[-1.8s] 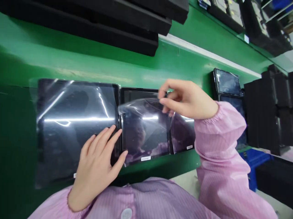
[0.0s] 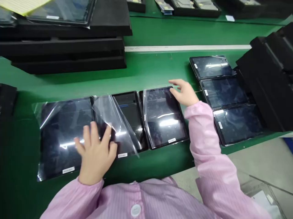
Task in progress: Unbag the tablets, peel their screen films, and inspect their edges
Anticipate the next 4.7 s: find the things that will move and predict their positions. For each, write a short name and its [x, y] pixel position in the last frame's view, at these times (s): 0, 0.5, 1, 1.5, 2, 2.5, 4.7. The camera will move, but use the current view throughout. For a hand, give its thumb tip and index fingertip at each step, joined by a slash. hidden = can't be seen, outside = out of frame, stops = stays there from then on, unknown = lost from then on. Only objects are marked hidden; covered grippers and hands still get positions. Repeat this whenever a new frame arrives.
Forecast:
black tablet with gray edges: [66, 137] [66, 137] [66, 137] [66, 137] [66, 137] [66, 137] [60, 145]
black tablet with gray edges: [164, 117] [164, 117] [164, 117] [164, 117] [164, 117] [164, 117] [158, 133]
clear screen film: [164, 117] [165, 117] [177, 117] [161, 119] [165, 107] [148, 113] [150, 140]
left hand: [113, 139]/[113, 123] [150, 137]/[148, 122] [155, 144]/[159, 141] [154, 142]/[150, 124] [147, 137]/[153, 118] [142, 126]/[144, 125] [31, 150]/[57, 144]
right hand: [169, 88]/[165, 83] [166, 91]/[167, 92] [194, 93]/[200, 98] [175, 83]/[175, 79] [162, 81]/[160, 82] [167, 72]/[161, 73] [162, 131]/[168, 115]

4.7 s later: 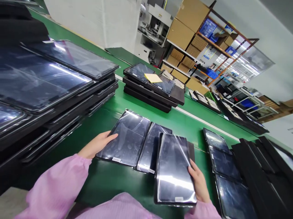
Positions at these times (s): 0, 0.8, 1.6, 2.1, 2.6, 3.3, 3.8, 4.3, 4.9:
black tablet with gray edges: [126, 139] hidden [163, 153] [158, 149] [155, 148] [167, 138] [164, 138] [159, 126] [163, 124]
black tablet with gray edges: [150, 148] hidden [141, 157] hidden hidden [174, 124] [173, 122] [170, 129] [174, 125]
black tablet with gray edges: [175, 169] hidden [144, 156] hidden hidden [172, 127] [171, 126] [165, 128] [169, 125]
right hand: [188, 166]/[187, 158] [176, 144]/[175, 153] [174, 144]/[169, 142] [170, 143]/[171, 144] [168, 142]/[169, 143] [173, 134]/[171, 138] [168, 139]/[167, 142] [148, 139]/[169, 123] [179, 132]/[186, 118]

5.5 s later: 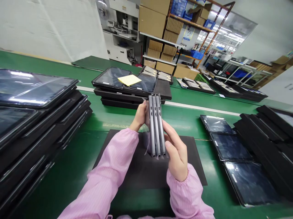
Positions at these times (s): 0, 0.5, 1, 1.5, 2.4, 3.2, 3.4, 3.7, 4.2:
black tablet with gray edges: [152, 126] [159, 135] [158, 137] [155, 135] [152, 133] [156, 133] stops
black tablet with gray edges: [161, 125] [167, 134] [167, 136] [164, 135] [162, 133] [165, 133] stops
black tablet with gray edges: [157, 126] [163, 135] [162, 137] [159, 135] [157, 133] [161, 133] stops
left hand: [146, 97]/[151, 109] [152, 103]/[149, 114] [154, 104]/[150, 115] [149, 100]/[149, 114] [148, 102]/[151, 114] unknown
right hand: [165, 140]/[162, 121] [165, 155]/[169, 128] [163, 161]/[169, 129] [156, 166]/[165, 129] [165, 157]/[164, 128] [162, 152]/[167, 125] [167, 141]/[165, 125] [163, 151]/[167, 126] [163, 154]/[166, 126]

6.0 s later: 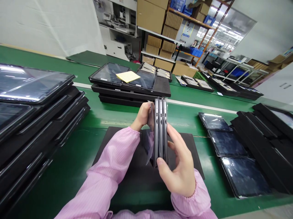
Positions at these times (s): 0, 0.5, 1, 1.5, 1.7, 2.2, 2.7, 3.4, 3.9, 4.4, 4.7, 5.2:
black tablet with gray edges: [156, 132] [159, 133] [163, 137] [152, 135] [152, 135] [152, 135] [151, 135] [152, 153] [155, 155] [156, 157] [157, 158] [156, 160]
black tablet with gray edges: [165, 132] [168, 133] [172, 137] [162, 135] [162, 135] [161, 135] [162, 135] [163, 153] [165, 155] [167, 157] [167, 158] [167, 160]
black tablet with gray edges: [161, 132] [163, 133] [168, 137] [157, 135] [157, 135] [157, 135] [157, 135] [158, 153] [160, 155] [161, 157] [162, 158] [162, 160]
right hand: [158, 159]/[166, 125] [162, 157]/[168, 125] [156, 158]/[171, 128] [150, 165]/[164, 127] [146, 166]/[163, 126] [160, 164]/[163, 128] [167, 161]/[162, 129] [164, 160]/[164, 141] [165, 159]/[165, 141] [161, 158]/[166, 143] [163, 158]/[166, 143] [162, 157]/[167, 145]

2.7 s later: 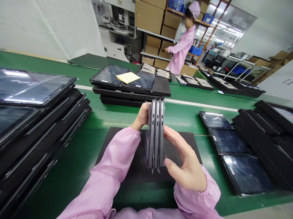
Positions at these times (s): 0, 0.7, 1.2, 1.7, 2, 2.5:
black tablet with gray edges: [152, 134] [152, 151] [155, 154] [156, 155] stops
black tablet with gray edges: [162, 134] [163, 151] [165, 153] [167, 155] [167, 156] [166, 157]
black tablet with gray edges: [157, 134] [158, 151] [160, 153] [161, 155] [162, 156] [162, 158]
left hand: [150, 101]/[149, 112] [153, 109]/[156, 120] [154, 112]/[156, 122] [155, 114]/[157, 122] [154, 115]/[158, 122] [154, 117]/[158, 123]
right hand: [167, 159]/[161, 128] [164, 158]/[163, 139] [165, 157]/[164, 139] [161, 156]/[165, 141] [163, 156]/[166, 141] [162, 155]/[167, 143]

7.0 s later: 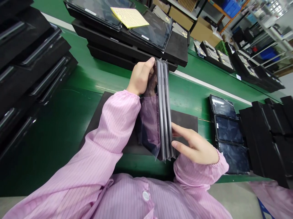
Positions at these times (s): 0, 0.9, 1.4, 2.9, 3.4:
black tablet with gray edges: [161, 110] [162, 109] [162, 108] [151, 116] [149, 118]
black tablet with gray edges: [168, 110] [169, 109] [168, 108] [161, 116] [159, 118]
black tablet with gray edges: [165, 110] [166, 109] [165, 108] [156, 116] [154, 118]
right hand: [170, 142]/[159, 117] [171, 133]/[156, 122] [169, 139]/[157, 119] [160, 129]/[157, 130] [158, 132]/[156, 131]

